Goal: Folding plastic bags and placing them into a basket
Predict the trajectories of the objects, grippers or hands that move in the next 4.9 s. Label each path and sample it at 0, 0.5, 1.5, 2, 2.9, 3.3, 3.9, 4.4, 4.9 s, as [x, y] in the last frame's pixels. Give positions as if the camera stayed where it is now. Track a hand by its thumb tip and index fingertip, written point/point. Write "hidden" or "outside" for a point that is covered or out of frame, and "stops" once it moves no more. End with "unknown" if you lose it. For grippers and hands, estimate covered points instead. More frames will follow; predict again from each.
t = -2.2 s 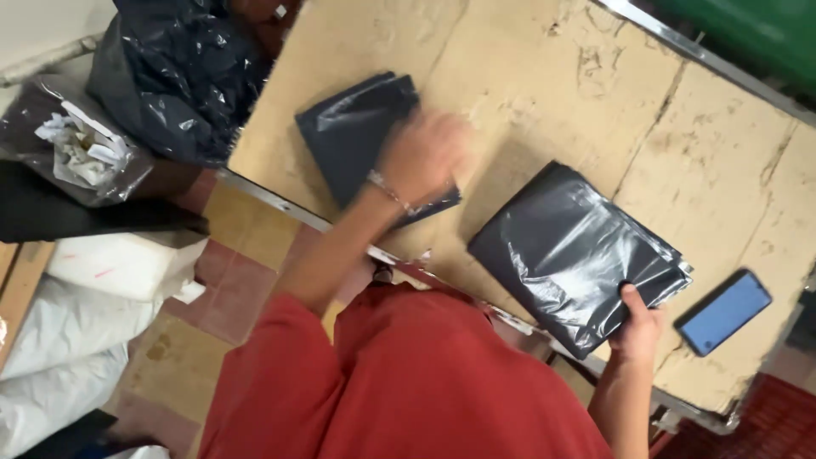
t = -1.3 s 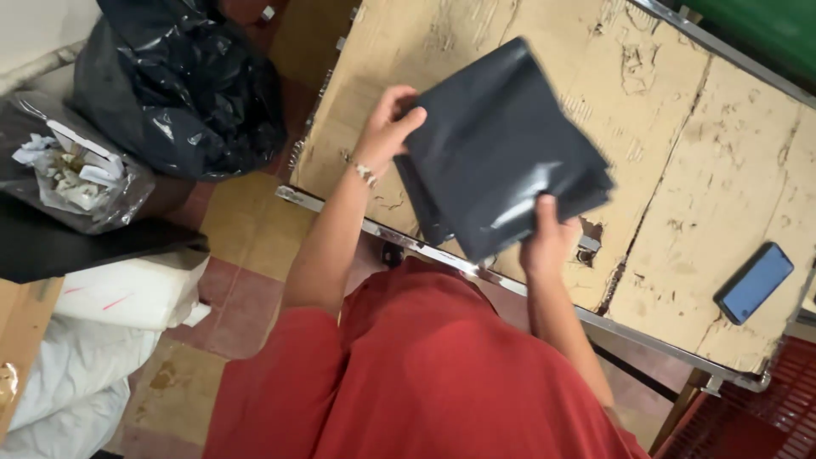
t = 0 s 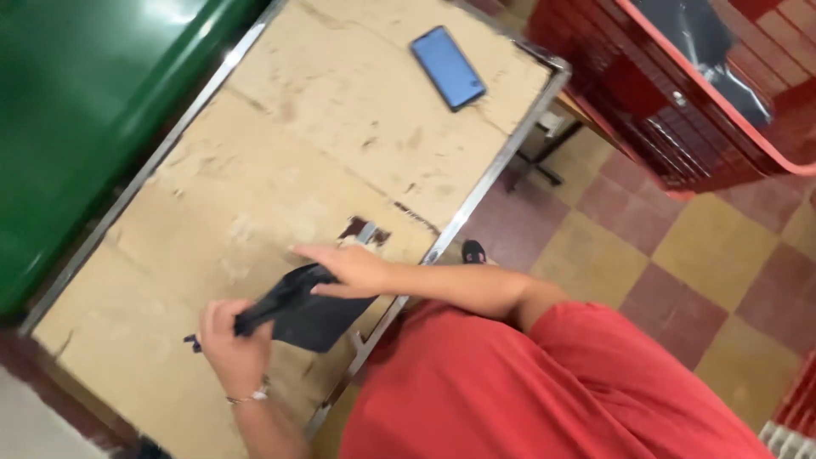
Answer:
folded black plastic bag: [303, 306] [735, 21] [632, 61] [635, 59] hidden hidden hidden hidden hidden
black plastic bag: hidden hidden hidden hidden outside outside [129, 347] [216, 360] [229, 330]
black plastic bag: hidden hidden hidden hidden outside outside [224, 89] stops
left hand: [261, 311]/[251, 310] [379, 179]/[364, 171] [385, 186]/[373, 180] [387, 180]/[381, 178] [117, 233]/[137, 223] [93, 242]/[112, 243] [260, 423]/[232, 434] [56, 441]/[29, 422] [275, 423]/[276, 439]
right hand: [313, 290]/[294, 247] [770, 28]/[771, 39] [685, 24]/[698, 20] [665, 4]/outside [244, 71]/[245, 85] [248, 57]/[249, 64] [304, 250]/[271, 217] [316, 259]/[308, 248] [325, 240]/[327, 231]

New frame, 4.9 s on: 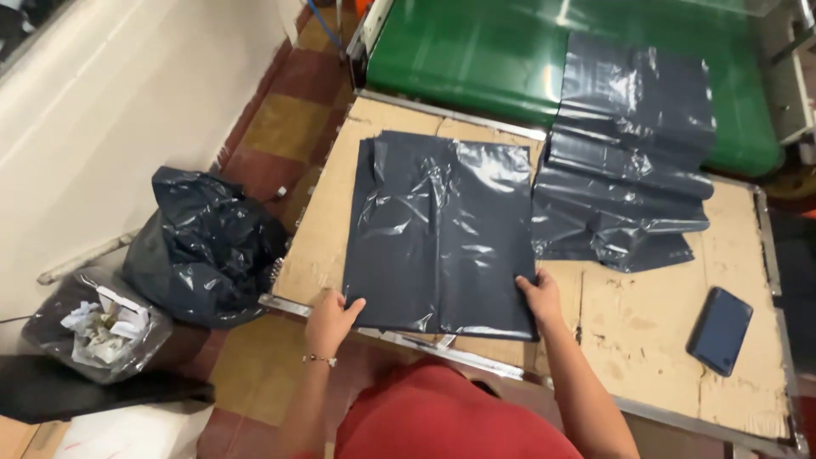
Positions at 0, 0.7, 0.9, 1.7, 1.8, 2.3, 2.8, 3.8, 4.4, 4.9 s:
black plastic bag: [441, 236] [440, 228] [442, 221] [436, 229] [435, 228] [437, 227] [441, 215] [437, 224] [431, 267] [439, 256]
left hand: [365, 301]/[344, 306] [349, 290]/[349, 288] [349, 289]/[346, 290] [343, 292]/[349, 298] [353, 303]/[348, 311] [356, 304]/[345, 309] [406, 244]/[394, 211] [350, 194]/[399, 206] [367, 222]/[357, 200] [426, 251]/[421, 219]
right hand: [516, 277]/[521, 275] [505, 304]/[530, 298] [507, 294]/[524, 295] [508, 294]/[521, 292] [514, 287]/[528, 289] [520, 323]/[532, 329] [464, 277]/[468, 248] [492, 208]/[489, 193] [485, 253]/[486, 234] [429, 240]/[431, 215]

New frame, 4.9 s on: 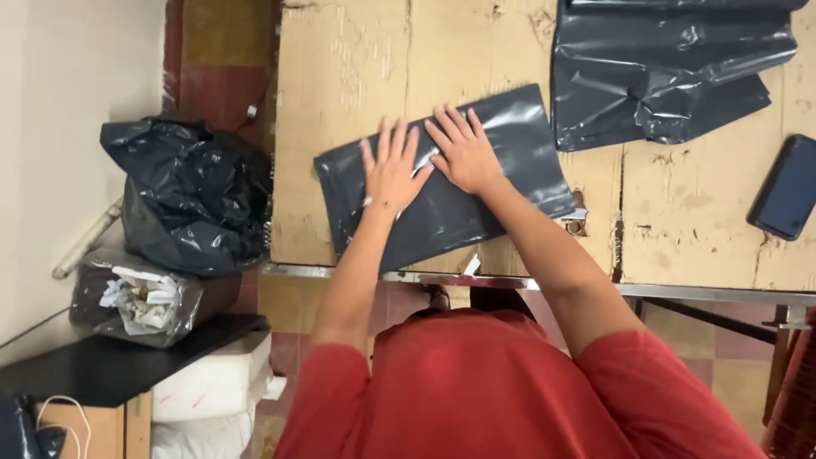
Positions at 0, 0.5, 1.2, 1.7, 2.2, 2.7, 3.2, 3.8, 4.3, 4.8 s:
black plastic bag: [446, 185] [449, 181] [419, 184] [439, 168] stops
black plastic bag: [669, 70] [669, 70] [669, 70] outside outside [811, 122] [649, 76] [650, 103] [650, 94] [668, 130]
left hand: [429, 171]/[415, 130] [414, 278]/[401, 275] [357, 156]/[345, 151] [612, 103]/[639, 52] [602, 164]/[620, 158] [661, 116]/[646, 99] [523, 137]/[509, 132] [536, 217]/[523, 224] [616, 151]/[594, 120] [525, 80]/[577, 82]
right hand: [430, 156]/[426, 122] [427, 280]/[418, 232] [621, 195]/[615, 191] [763, 54]/[802, 35] outside outside [728, 77]/[735, 68] [724, 43]/[744, 25] [671, 23]/outside [732, 60]/[744, 38]

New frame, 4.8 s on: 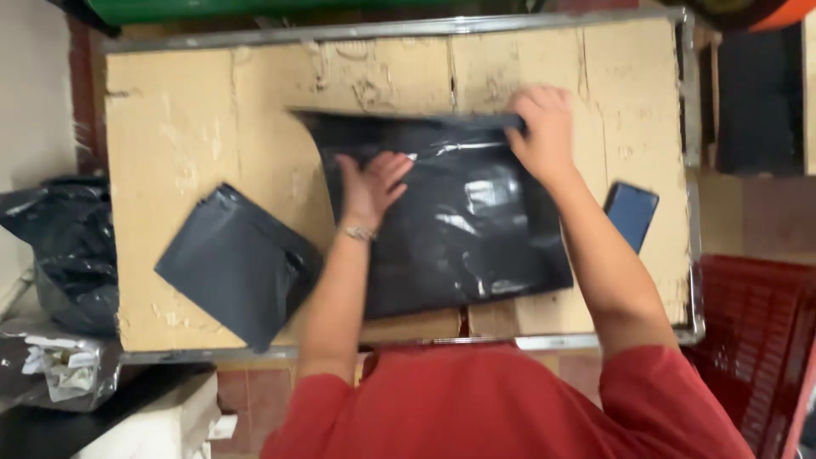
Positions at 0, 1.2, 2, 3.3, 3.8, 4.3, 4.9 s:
black plastic bag: [453, 210] [483, 268] [526, 273] [249, 284] [507, 404] outside outside
left hand: [336, 158]/[392, 154] [481, 320]/[475, 312] [500, 247]/[492, 230] [234, 222]/[221, 213] outside/[501, 444] [546, 378]/[552, 358] [532, 376]/[535, 358]
right hand: [511, 134]/[511, 116] [464, 337]/[458, 319] [543, 317]/[542, 318] [234, 364]/[228, 325] [544, 406]/[564, 382] outside outside

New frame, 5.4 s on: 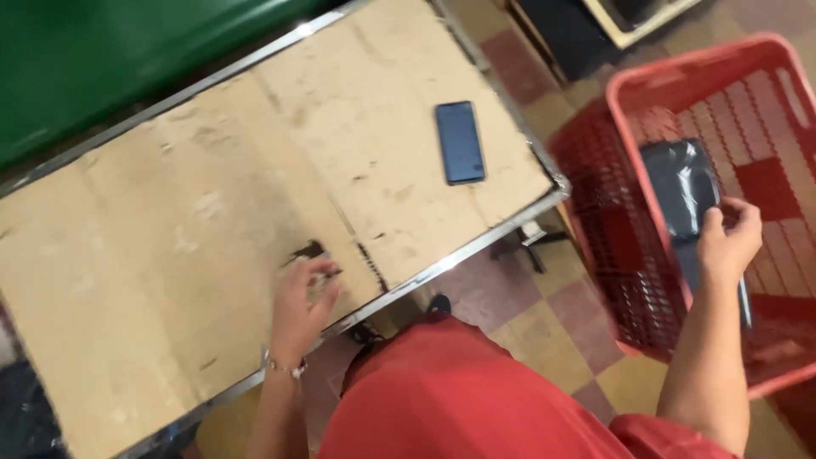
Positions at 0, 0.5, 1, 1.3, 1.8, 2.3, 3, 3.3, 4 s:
black plastic bag: hidden hidden outside outside [66, 241] [79, 319] [122, 258] [118, 259] [134, 246]
black plastic bag: hidden hidden outside outside [338, 64] stops
left hand: [339, 280]/[334, 267] [171, 204]/[176, 206] [60, 138]/[97, 135] [31, 132]/[79, 136] [170, 345]/[123, 342] [68, 345]/[48, 327] [124, 379]/[120, 385] [108, 375]/[124, 379] [172, 253]/[152, 244]
right hand: [719, 210]/[724, 200] [335, 174]/[333, 166] [267, 31]/[253, 39] [256, 40]/[264, 55] [245, 214]/[252, 213] [273, 265]/[254, 263] [285, 250]/[294, 245] [268, 240]/[275, 218] [172, 150]/[152, 124]

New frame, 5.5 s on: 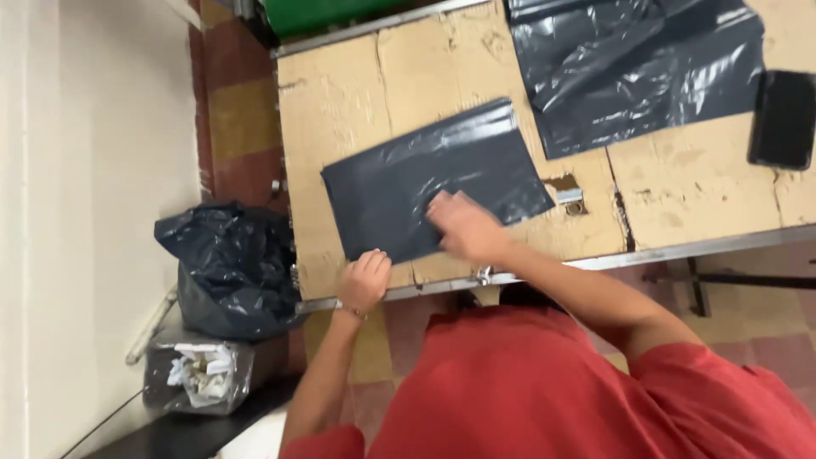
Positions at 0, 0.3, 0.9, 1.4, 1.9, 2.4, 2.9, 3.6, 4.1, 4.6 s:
black plastic bag: [433, 182] [434, 215] [461, 206] [401, 224] [375, 235] stops
black plastic bag: [631, 66] [631, 66] [631, 66] [631, 66] [633, 8] outside [643, 10] [650, 149] [625, 68] [585, 61]
left hand: [391, 269]/[390, 260] [433, 297]/[428, 294] [388, 186]/[413, 224] [372, 184]/[350, 171] [600, 38]/[584, 59] [695, 111]/[685, 118] [619, 158]/[611, 105] [625, 346]/[624, 322] [514, 74]/[523, 54] [495, 110]/[482, 108]
right hand: [443, 245]/[431, 210] [448, 301]/[442, 288] [493, 253]/[510, 269] [685, 118]/[680, 126] [738, 39]/[752, 32] [778, 14]/[760, 13] [720, 19]/[726, 4] outside [807, 21]/outside outside

